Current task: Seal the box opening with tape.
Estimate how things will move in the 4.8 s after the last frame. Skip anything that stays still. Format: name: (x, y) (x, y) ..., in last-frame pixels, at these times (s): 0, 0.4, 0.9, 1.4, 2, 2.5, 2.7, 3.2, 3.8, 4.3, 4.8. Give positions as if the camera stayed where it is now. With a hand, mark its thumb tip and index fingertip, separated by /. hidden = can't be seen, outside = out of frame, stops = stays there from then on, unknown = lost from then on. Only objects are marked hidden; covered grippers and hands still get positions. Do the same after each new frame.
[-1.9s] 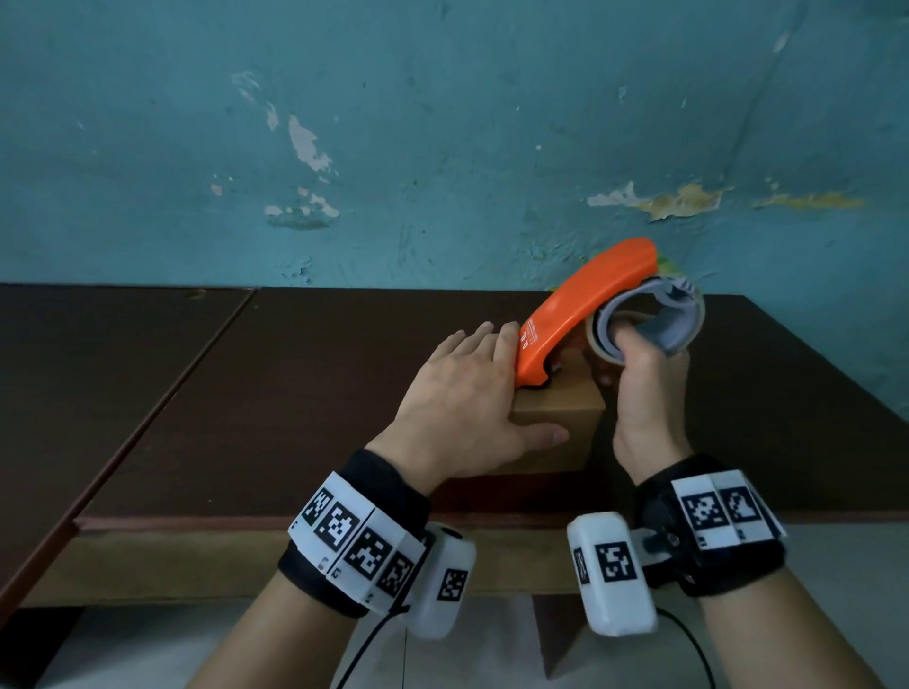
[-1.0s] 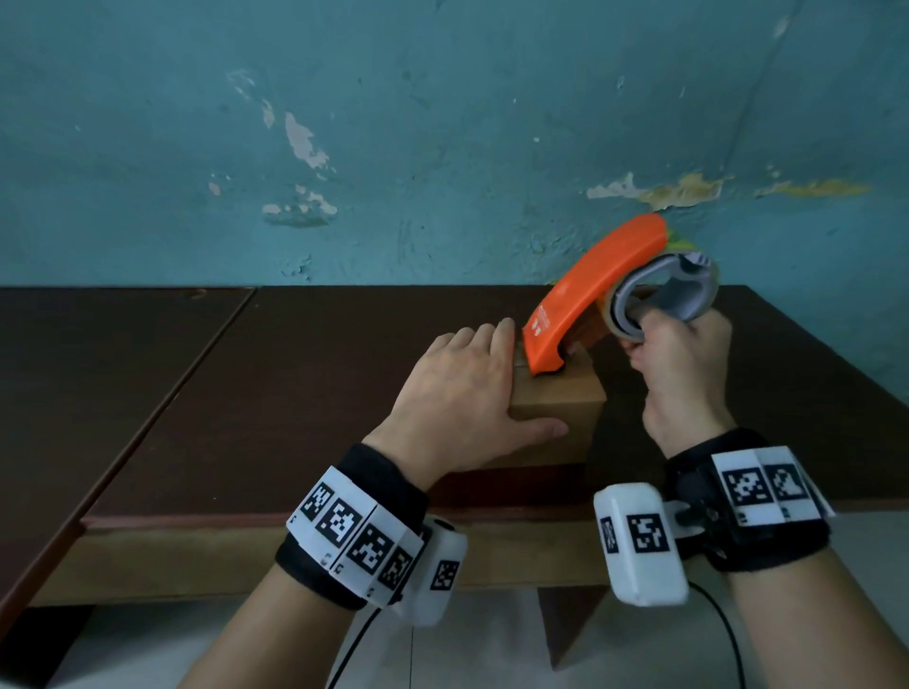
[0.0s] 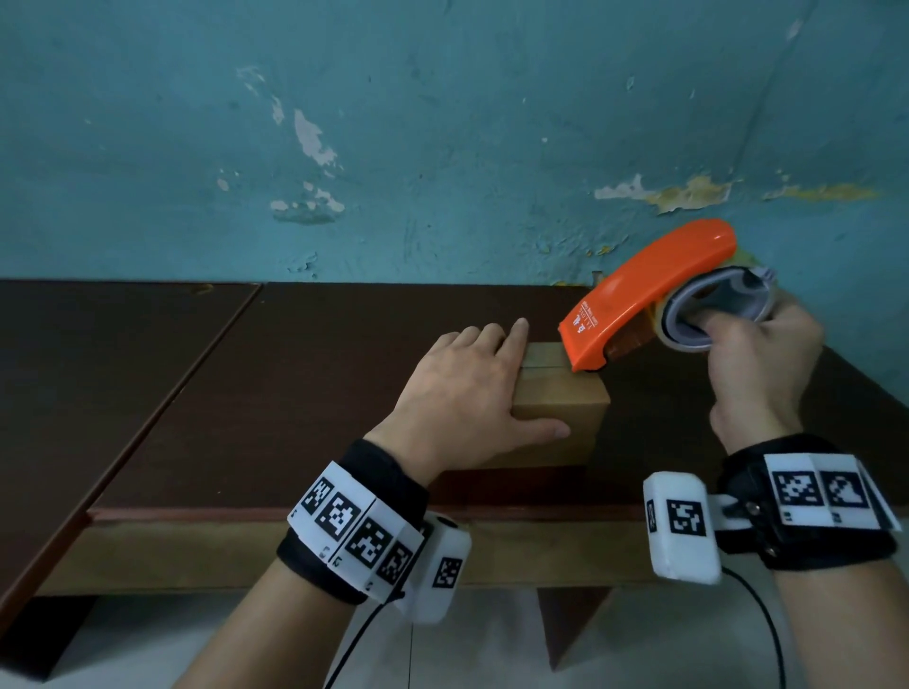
orange tape dispenser with tape roll: (673, 288) (663, 292) (655, 286) (656, 287) (620, 297) (618, 300) (622, 303) (650, 303) (666, 309) (656, 323) (639, 307)
small brown cardboard box: (531, 402) (533, 402) (525, 400) (523, 398) (485, 397) (480, 398) (481, 401) (478, 400) stops
left hand: (564, 423)/(524, 312) (567, 425)/(547, 312) (565, 420)/(574, 318) (568, 422)/(570, 307) (557, 407)/(525, 296) (561, 421)/(528, 293) (562, 429)/(520, 285) (557, 425)/(518, 315) (556, 426)/(512, 307) (556, 423)/(518, 309) (548, 409)/(565, 317)
right hand: (691, 305)/(712, 283) (692, 308)/(703, 268) (687, 296)/(701, 255) (653, 320)/(653, 321) (615, 326)/(615, 327) (611, 328)/(617, 332) (624, 336)/(632, 337) (656, 332)/(660, 328) (681, 334)/(687, 320) (674, 344)/(674, 335) (657, 325)/(665, 337)

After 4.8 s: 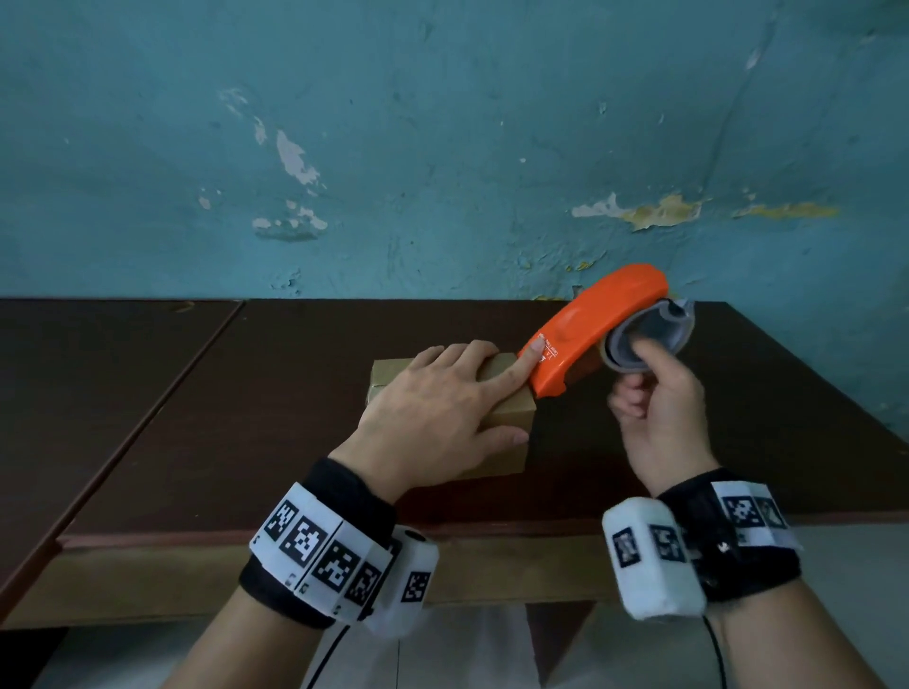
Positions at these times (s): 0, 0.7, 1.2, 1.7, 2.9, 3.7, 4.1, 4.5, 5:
orange tape dispenser with tape roll: (614, 322) (631, 330) (636, 329) (640, 327) (682, 339) (609, 360) (599, 356) (594, 352) (594, 349)
left hand: (527, 424)/(542, 333) (532, 438)/(495, 340) stops
right hand: (631, 340)/(639, 351) (628, 363)/(642, 367) (643, 365)/(645, 361) (648, 358)/(647, 355) (699, 369)/(697, 365) (648, 378)/(638, 371) (621, 369)/(631, 322) (626, 351)/(621, 308) (664, 318)/(616, 297)

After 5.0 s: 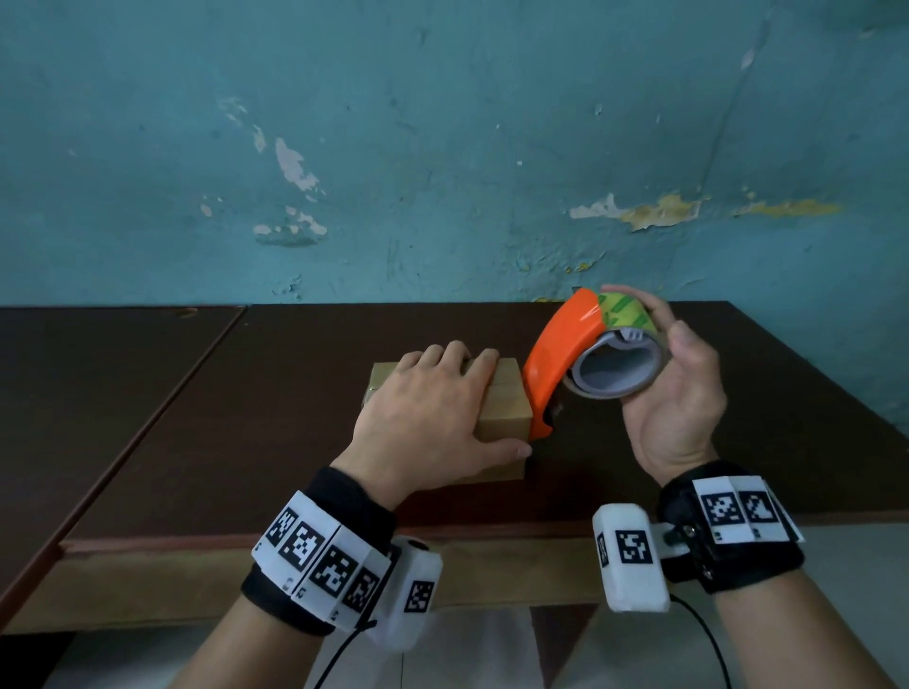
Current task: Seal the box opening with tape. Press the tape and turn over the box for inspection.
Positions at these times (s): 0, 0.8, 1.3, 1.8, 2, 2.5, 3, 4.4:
orange tape dispenser with tape roll: (589, 349) (573, 352) (572, 358) (683, 330) (655, 345) (620, 369) (633, 381) (633, 381)
small brown cardboard box: (450, 418) (450, 418) (450, 418) (449, 419) (449, 418) (447, 416) (449, 417) (428, 420)
left hand: (528, 442)/(492, 344) (526, 442)/(491, 348) (527, 441)/(490, 348) (525, 443)/(494, 343) (527, 444)/(495, 343) (526, 442)/(494, 341) (524, 444)/(493, 343) (384, 310)/(361, 300)
right hand: (658, 317)/(611, 297) (619, 310)/(614, 338) (623, 325)/(611, 349) (768, 307)/(743, 313) (656, 335)/(675, 323) (580, 393)/(603, 368) (578, 334)/(543, 319) (525, 345)/(508, 341)

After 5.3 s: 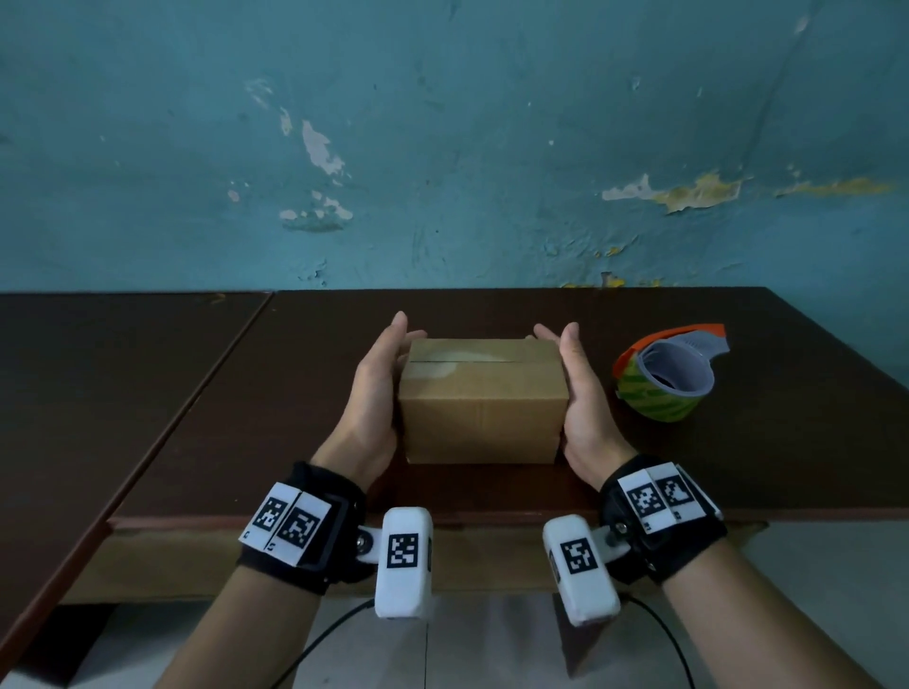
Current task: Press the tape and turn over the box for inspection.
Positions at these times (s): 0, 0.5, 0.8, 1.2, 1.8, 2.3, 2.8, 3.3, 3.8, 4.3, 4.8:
small brown cardboard box: (483, 401) (491, 368) (442, 304) (481, 333) (489, 374) (500, 391) (511, 408) (512, 405) (525, 407) (512, 411) (503, 412)
left hand: (405, 315)/(434, 331) (490, 383)/(451, 309) (396, 294)/(407, 307) (498, 378)/(469, 333) (403, 306)/(445, 319) (412, 312)/(453, 330) (451, 334)/(475, 343) (454, 342)/(465, 342) (393, 321)/(412, 328) (443, 334)/(451, 343) (418, 316)/(444, 341)
right hand: (572, 329)/(538, 327) (610, 325)/(553, 336) (592, 321)/(541, 334) (510, 370)/(539, 322) (526, 404)/(542, 325) (581, 327)/(538, 336) (569, 338)/(530, 350) (573, 335)/(535, 346) (606, 318)/(561, 330) (618, 313)/(554, 329) (659, 302)/(587, 309)

